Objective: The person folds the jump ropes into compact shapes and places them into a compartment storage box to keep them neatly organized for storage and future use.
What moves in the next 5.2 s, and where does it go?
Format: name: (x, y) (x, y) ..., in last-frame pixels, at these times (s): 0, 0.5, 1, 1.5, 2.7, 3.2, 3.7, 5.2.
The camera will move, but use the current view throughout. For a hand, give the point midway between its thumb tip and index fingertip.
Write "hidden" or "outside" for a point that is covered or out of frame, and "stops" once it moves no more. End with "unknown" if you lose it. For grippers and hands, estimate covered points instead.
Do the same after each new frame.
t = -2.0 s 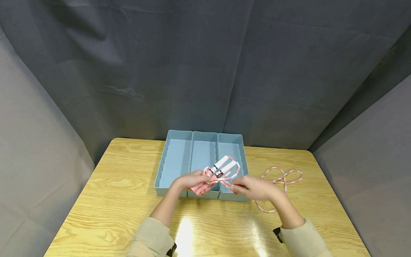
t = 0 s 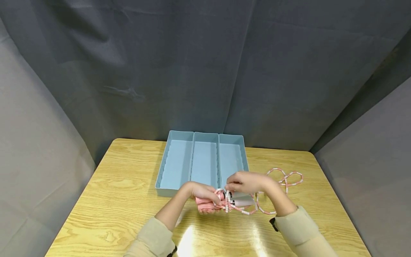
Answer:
pink and white beaded jump rope: (226, 200) (226, 200) (226, 200) (225, 198) (224, 190) (222, 186) (221, 184) (215, 172)
left hand: (225, 206) (224, 207) (224, 207) (222, 205) (221, 197) (221, 193) (221, 190) (218, 181)

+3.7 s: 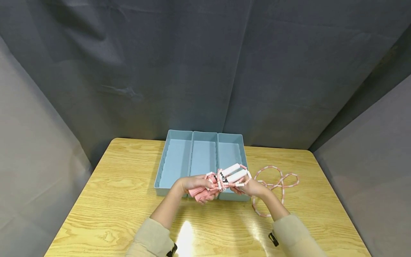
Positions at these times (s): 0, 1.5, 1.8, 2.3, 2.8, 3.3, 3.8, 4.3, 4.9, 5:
pink and white beaded jump rope: (220, 183) (214, 171) (213, 169) (213, 168) (209, 165) (209, 165) (209, 165) (212, 168) (216, 176) (216, 177)
left hand: (220, 190) (217, 181) (216, 179) (216, 178) (213, 176) (213, 175) (213, 175) (215, 177) (218, 184) (218, 185)
right hand: (236, 186) (237, 189) (238, 189) (241, 187) (243, 187) (246, 186) (249, 186) (244, 186) (242, 182) (242, 181)

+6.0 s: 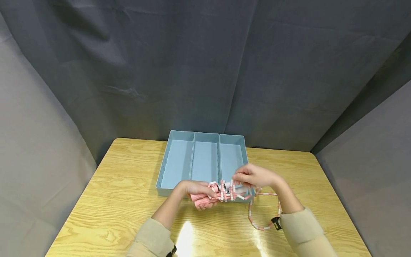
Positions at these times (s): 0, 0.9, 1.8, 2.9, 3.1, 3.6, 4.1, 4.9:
pink and white beaded jump rope: (222, 193) (224, 197) (224, 196) (221, 189) (220, 185) (217, 180) (216, 178) (212, 173)
left hand: (221, 199) (222, 204) (221, 203) (220, 196) (219, 193) (218, 189) (217, 187) (215, 182)

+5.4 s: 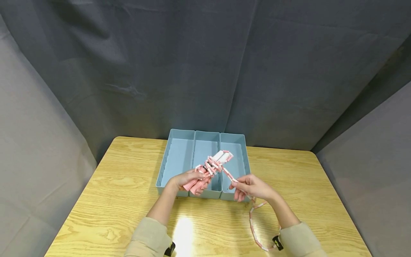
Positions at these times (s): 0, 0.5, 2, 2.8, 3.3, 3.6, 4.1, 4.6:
pink and white beaded jump rope: (210, 168) (208, 165) (214, 179) (218, 186) (219, 191) (220, 192) stops
left hand: (213, 179) (212, 175) (215, 188) (216, 195) (216, 199) (217, 200) stops
right hand: (237, 187) (236, 187) (238, 181) (238, 178) (237, 178) (237, 178) (236, 179) (238, 182)

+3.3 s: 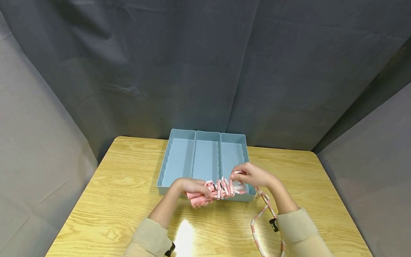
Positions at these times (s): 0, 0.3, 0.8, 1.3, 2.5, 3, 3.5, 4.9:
pink and white beaded jump rope: (220, 191) (220, 192) (221, 194) (221, 194) (219, 187) (217, 178) (217, 174) (213, 160)
left hand: (217, 199) (217, 200) (218, 202) (217, 202) (217, 196) (219, 189) (220, 184) (218, 172)

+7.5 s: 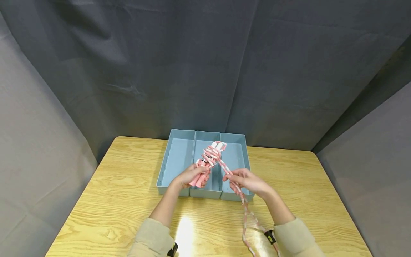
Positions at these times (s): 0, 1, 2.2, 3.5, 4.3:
pink and white beaded jump rope: (209, 160) (214, 175) (220, 192) (223, 199) (223, 197)
left hand: (214, 171) (213, 186) (216, 200) (219, 206) (220, 203)

